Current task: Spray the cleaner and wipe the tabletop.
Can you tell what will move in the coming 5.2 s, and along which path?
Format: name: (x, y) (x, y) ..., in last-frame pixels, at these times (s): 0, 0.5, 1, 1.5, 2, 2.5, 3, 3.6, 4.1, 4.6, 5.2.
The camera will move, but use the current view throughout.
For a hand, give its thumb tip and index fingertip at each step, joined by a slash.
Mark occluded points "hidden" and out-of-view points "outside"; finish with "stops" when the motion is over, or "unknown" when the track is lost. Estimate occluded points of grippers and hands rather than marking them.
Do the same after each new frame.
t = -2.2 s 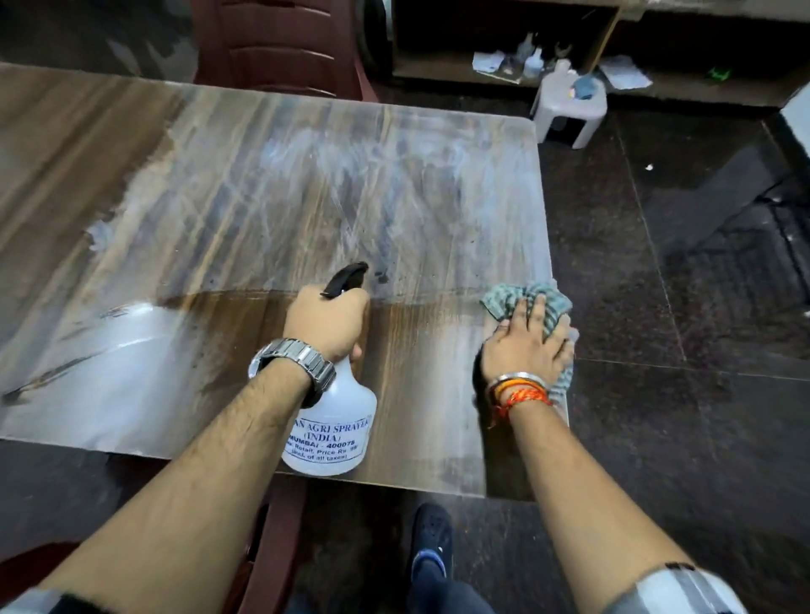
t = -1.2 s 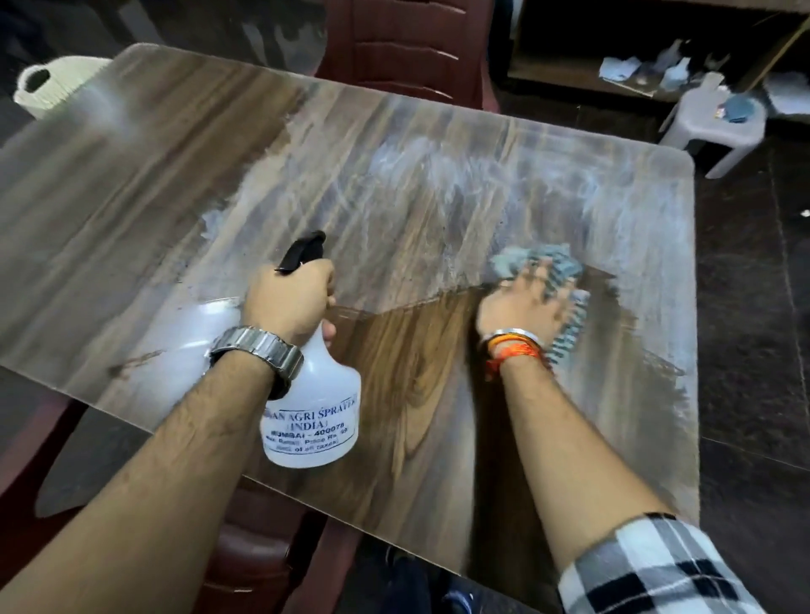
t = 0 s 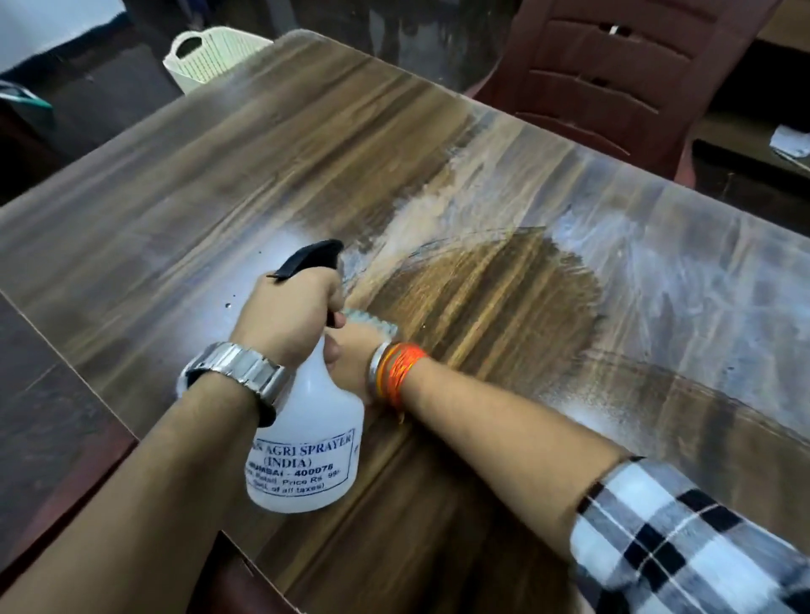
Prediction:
white spray bottle with black nozzle: (308, 405) (337, 370) (412, 342) (544, 384) (672, 496) outside outside outside outside outside outside
blue-green checked cloth: (364, 325) (379, 257) (603, 161) (545, 319) (617, 315) (724, 310) (744, 437) outside outside outside outside
left hand: (334, 305)/(341, 310) (357, 274)/(357, 282) (428, 254)/(425, 256) (572, 285)/(560, 296) (685, 375)/(667, 383) (689, 508)/(677, 518) outside outside outside outside outside
right hand: (305, 357)/(321, 370) (365, 289)/(348, 272) (582, 173)/(583, 155) (561, 352)/(524, 333) (612, 352)/(580, 326) (726, 335)/(691, 304) (752, 495)/(690, 461) outside outside outside outside

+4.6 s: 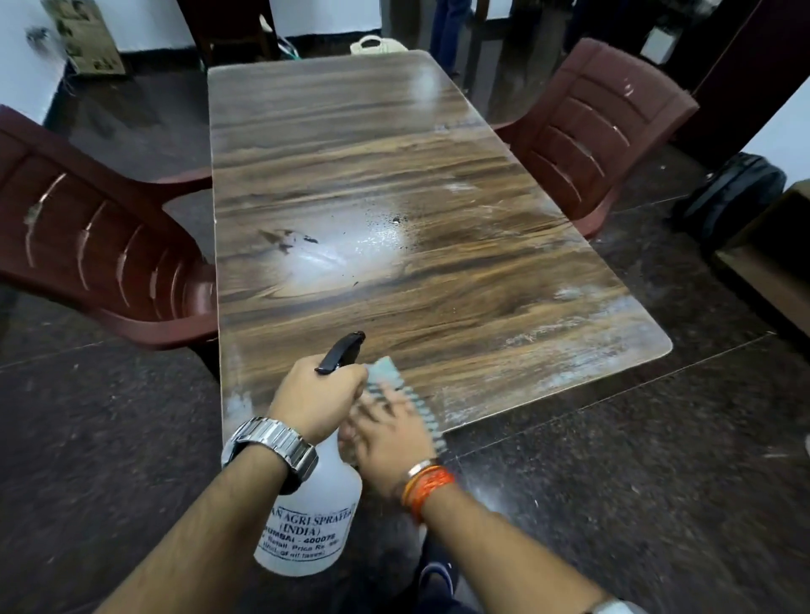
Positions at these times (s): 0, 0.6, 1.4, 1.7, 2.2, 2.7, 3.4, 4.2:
white spray bottle with black nozzle: (323, 481) (432, 450) (587, 393) (542, 420) (340, 522) (184, 576) (404, 393) (531, 261)
blue-green checked cloth: (399, 396) (461, 387) (545, 312) (610, 291) (394, 362) (255, 424) (466, 257) (531, 263)
left hand: (362, 382)/(351, 396) (456, 357)/(446, 371) (584, 312)/(583, 328) (529, 338)/(532, 340) (328, 401)/(329, 423) (175, 445)/(177, 469) (386, 319)/(384, 327) (516, 201)/(513, 212)
right hand: (346, 433)/(336, 409) (429, 426)/(414, 399) (532, 340)/(513, 317) (590, 298)/(588, 277) (369, 393)/(361, 359) (232, 492)/(204, 470) (458, 272)/(447, 257) (525, 284)/(506, 265)

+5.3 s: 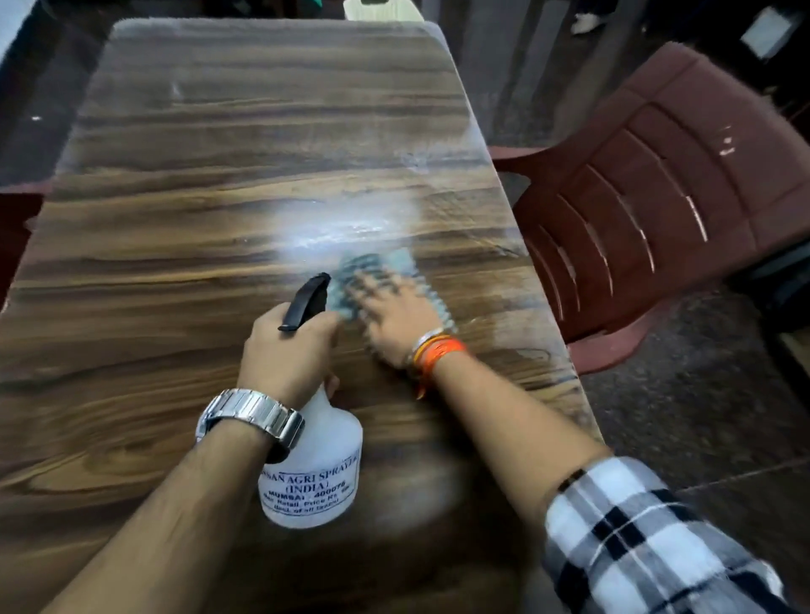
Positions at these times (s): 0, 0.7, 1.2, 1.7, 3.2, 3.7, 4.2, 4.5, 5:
white spray bottle with black nozzle: (314, 433) (399, 460) (363, 596) outside outside outside outside (542, 397) (508, 258)
blue-green checked cloth: (382, 285) (551, 466) (425, 501) (617, 546) (87, 423) outside (500, 504) (469, 283) (436, 122)
left hand: (332, 331)/(324, 337) (421, 356)/(413, 360) (369, 448)/(370, 461) outside outside outside (475, 529)/(494, 576) (479, 311)/(490, 322) (459, 191)/(465, 201)
right hand: (362, 320)/(350, 289) (526, 514)/(511, 459) (364, 572)/(349, 506) (595, 587)/(587, 518) (72, 455)/(47, 418) outside (518, 588)/(469, 549) (475, 302)/(440, 285) (436, 132)/(419, 117)

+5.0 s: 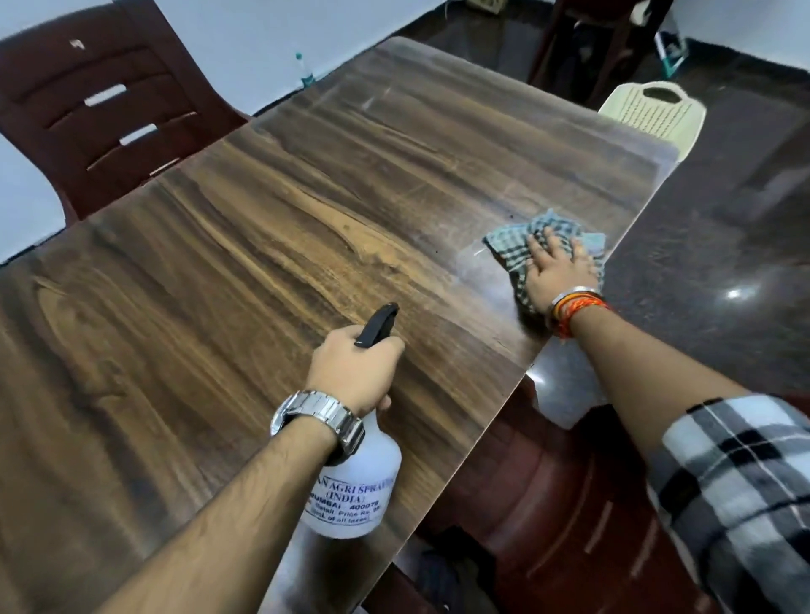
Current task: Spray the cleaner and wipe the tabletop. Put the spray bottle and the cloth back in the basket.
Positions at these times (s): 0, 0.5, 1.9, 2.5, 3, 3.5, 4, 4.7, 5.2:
white spray bottle with black nozzle: (361, 453) (388, 445) (272, 448) outside outside outside outside outside outside
blue-green checked cloth: (544, 256) (438, 367) (467, 254) outside outside outside outside outside outside
left hand: (393, 342)/(388, 357) (412, 338)/(410, 358) (276, 337)/(277, 349) outside outside outside outside outside outside
right hand: (531, 265)/(532, 239) (412, 416)/(388, 393) (445, 270)/(445, 243) outside outside outside outside outside outside

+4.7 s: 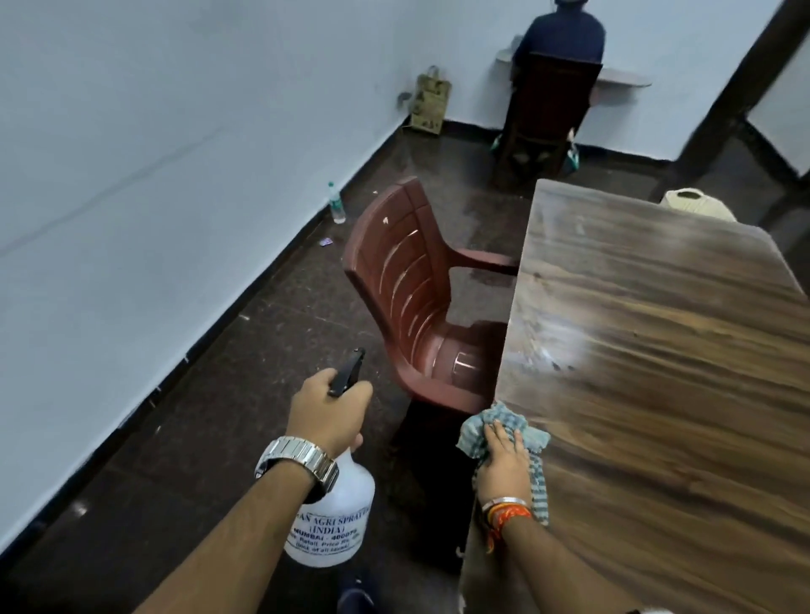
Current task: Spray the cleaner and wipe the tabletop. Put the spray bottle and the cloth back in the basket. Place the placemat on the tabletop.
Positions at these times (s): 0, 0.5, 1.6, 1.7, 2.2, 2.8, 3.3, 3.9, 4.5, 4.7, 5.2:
white spray bottle with black nozzle: (337, 487) (294, 220) (455, 90) (467, 90) (546, 86) (661, 123) (696, 186) (683, 209) stops
blue-green checked cloth: (506, 446) (444, 258) (506, 120) (512, 120) (572, 123) (673, 176) (705, 224) (689, 241) stops
brown woven placemat: hidden hidden hidden hidden hidden (624, 234) (624, 234) (624, 234) (630, 229) (630, 212) (643, 143)
left hand: (359, 391)/(356, 401) (322, 158)/(317, 163) (466, 78)/(475, 63) (479, 79)/(488, 64) (554, 78)/(569, 67) (668, 121)/(679, 104) (699, 182)/(714, 175) (677, 189)/(695, 188) (611, 207)/(611, 206) (620, 194)/(618, 196) (660, 125)/(660, 126)
right hand: (491, 466)/(487, 428) (446, 239)/(439, 213) (502, 86)/(506, 83) (510, 85)/(514, 82) (570, 91)/(573, 89) (678, 146)/(681, 144) (712, 199)/(713, 198) (677, 202)/(683, 203) (617, 229)/(625, 240) (628, 213)/(630, 219) (645, 143)/(647, 148)

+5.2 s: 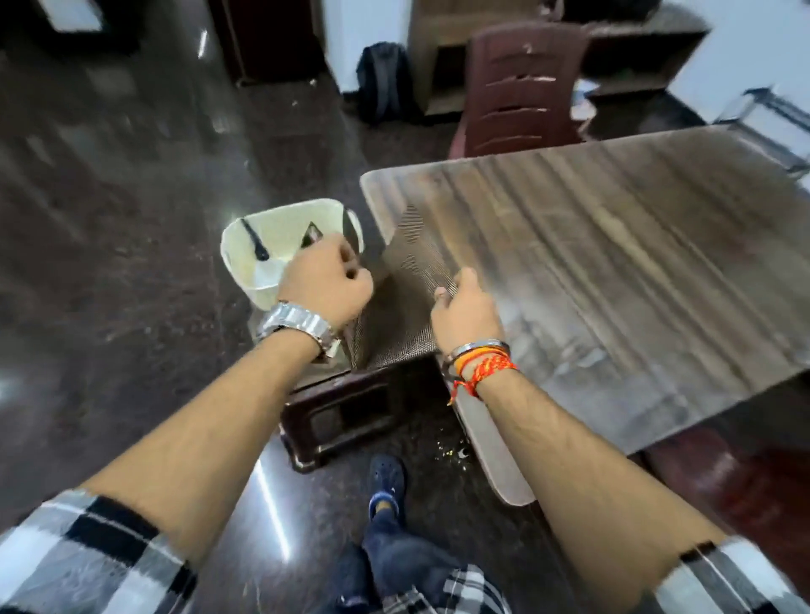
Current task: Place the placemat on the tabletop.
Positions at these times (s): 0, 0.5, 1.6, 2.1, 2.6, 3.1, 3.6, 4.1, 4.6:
brown woven placemat: (399, 297) (565, 336) (653, 336) (649, 337) (648, 337) (659, 330) (693, 331) stops
brown woven placemat: (310, 365) (310, 365) (310, 365) (310, 365) (310, 365) (310, 365) (310, 365) (310, 365) (325, 331)
left hand: (354, 266)/(355, 267) (578, 193)/(563, 190) (747, 322)/(708, 289) (753, 321)/(711, 289) (755, 320)/(714, 288) (764, 318)/(721, 280) (586, 269)/(547, 240) (317, 350)/(278, 339) (294, 373)/(273, 382)
right hand: (446, 287)/(455, 281) (686, 334)/(714, 339) (749, 346)/(758, 327) (756, 344)/(762, 326) (757, 344)/(764, 326) (764, 340)/(773, 322) (610, 297)/(610, 266) (359, 346)/(357, 313) (373, 346)/(390, 333)

